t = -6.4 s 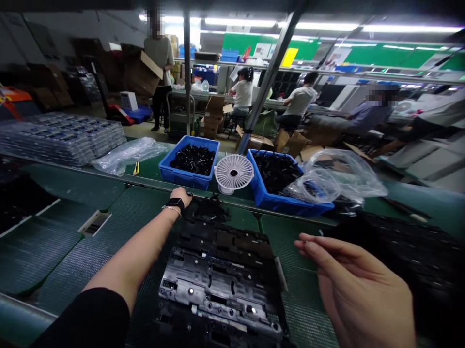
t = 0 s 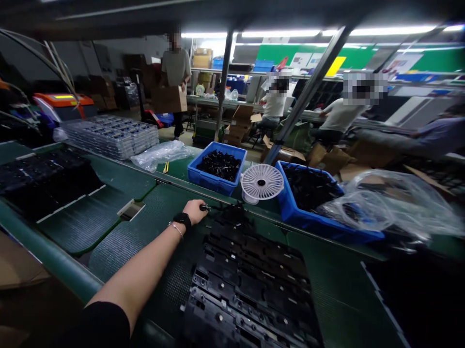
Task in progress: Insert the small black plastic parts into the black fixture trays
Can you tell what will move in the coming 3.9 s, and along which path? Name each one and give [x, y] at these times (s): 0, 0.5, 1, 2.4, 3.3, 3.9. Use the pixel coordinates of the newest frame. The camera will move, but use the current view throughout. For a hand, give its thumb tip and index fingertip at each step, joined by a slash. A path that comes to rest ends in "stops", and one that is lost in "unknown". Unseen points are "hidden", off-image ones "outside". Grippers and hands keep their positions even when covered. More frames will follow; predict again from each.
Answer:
bunch of small black plastic parts: [204, 207] [202, 208] [184, 211] outside [228, 312] [202, 274]
left hand: [208, 212]/[208, 209] [204, 211]/[202, 210] [204, 212]/[205, 206] outside outside [236, 316]/[227, 298]

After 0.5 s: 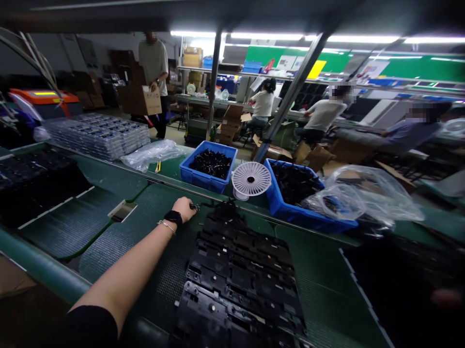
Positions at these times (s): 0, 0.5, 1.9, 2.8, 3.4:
bunch of small black plastic parts: [194, 206] [175, 207] outside [217, 296] [193, 266]
small black plastic part: hidden hidden [276, 339] [302, 332] [330, 341]
left hand: [197, 208]/[194, 208] [195, 208]/[196, 202] outside/[275, 333] outside/[276, 332] [225, 300]/[217, 286]

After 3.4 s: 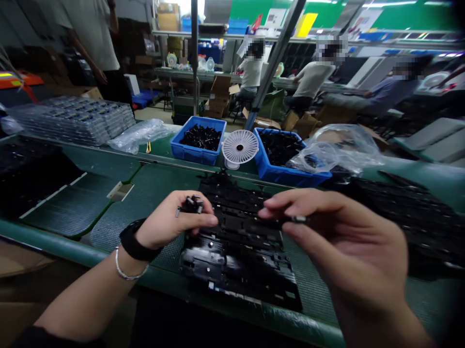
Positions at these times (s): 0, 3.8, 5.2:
bunch of small black plastic parts: [191, 206] [208, 246] [172, 229]
left hand: [218, 223]/[212, 218] [240, 270]/[237, 247] [189, 230]/[183, 228]
right hand: [280, 223]/[288, 217] [228, 249]/[218, 240] [200, 235]/[197, 236]

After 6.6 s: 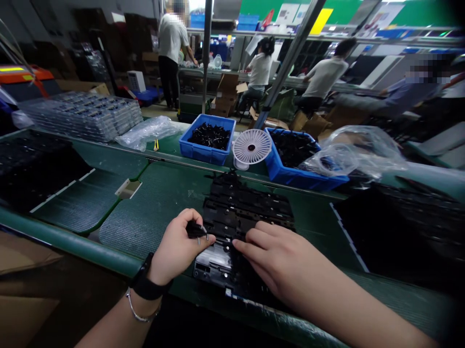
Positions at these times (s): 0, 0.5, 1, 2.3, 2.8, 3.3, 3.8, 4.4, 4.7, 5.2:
bunch of small black plastic parts: [195, 230] [212, 248] [187, 203] [198, 212] [209, 226] [209, 216] [191, 194] [205, 203] [207, 203] [198, 196]
small black plastic part: hidden [224, 257] [240, 197] [232, 225] hidden hidden hidden hidden hidden hidden
small black plastic part: hidden hidden hidden hidden [223, 235] [228, 228] [215, 196] [223, 200] [228, 201] [225, 196]
left hand: [212, 236]/[200, 230] [225, 258]/[226, 250] [208, 204]/[202, 204] [214, 218]/[208, 211] [208, 233]/[223, 223] [234, 236]/[225, 221] [213, 192]/[208, 194] [222, 200]/[224, 204] [221, 201]/[224, 205] [222, 196]/[220, 203]
right hand: [248, 259]/[234, 253] [235, 254]/[218, 254] [248, 204]/[240, 196] [242, 229]/[232, 229] [230, 231]/[213, 229] [231, 232]/[224, 232] [232, 202]/[219, 200] [229, 201]/[218, 202] [231, 202]/[218, 201] [233, 197]/[220, 194]

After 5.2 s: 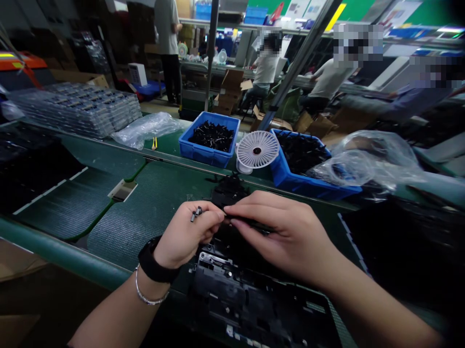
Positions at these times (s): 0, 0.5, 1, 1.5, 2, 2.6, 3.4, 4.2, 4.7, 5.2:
bunch of small black plastic parts: [196, 213] [195, 211] [202, 212] [214, 233] [188, 191] [208, 200] hidden hidden hidden hidden
small black plastic part: hidden hidden hidden hidden [235, 190] [232, 201] hidden hidden hidden hidden
small black plastic part: hidden hidden hidden hidden hidden hidden [222, 206] [235, 187] stops
left hand: [225, 215]/[222, 224] [212, 210]/[210, 208] [218, 216]/[210, 213] [238, 230]/[238, 230] [214, 191]/[218, 185] [221, 199]/[217, 184] [239, 209]/[240, 178] [224, 185]/[229, 186] stops
right hand: [240, 220]/[223, 216] [227, 218]/[222, 217] [250, 228]/[236, 226] [234, 227]/[216, 218] [249, 192]/[245, 187] [230, 203]/[227, 205] [240, 207]/[227, 197] [234, 187]/[231, 188] [231, 189]/[229, 191] [234, 190]/[232, 192]

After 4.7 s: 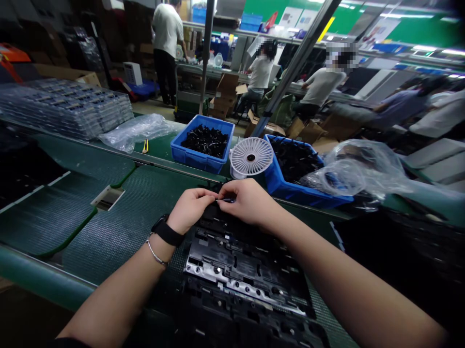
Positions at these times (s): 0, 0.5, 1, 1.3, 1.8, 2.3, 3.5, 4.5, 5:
small black plastic part: hidden hidden hidden hidden [205, 203] [195, 178] [212, 183] [193, 175] hidden
left hand: [215, 197]/[221, 197] [216, 198]/[221, 199] [218, 200]/[221, 199] [220, 200]/[221, 199] [205, 207]/[206, 209] [192, 182]/[194, 178] [206, 182]/[215, 183] [194, 179]/[194, 175] [208, 234]/[217, 229]
right hand: [222, 201]/[220, 203] [226, 203]/[223, 205] [225, 204]/[221, 204] [245, 216]/[234, 213] [250, 241]/[235, 229] [249, 239]/[238, 231] stops

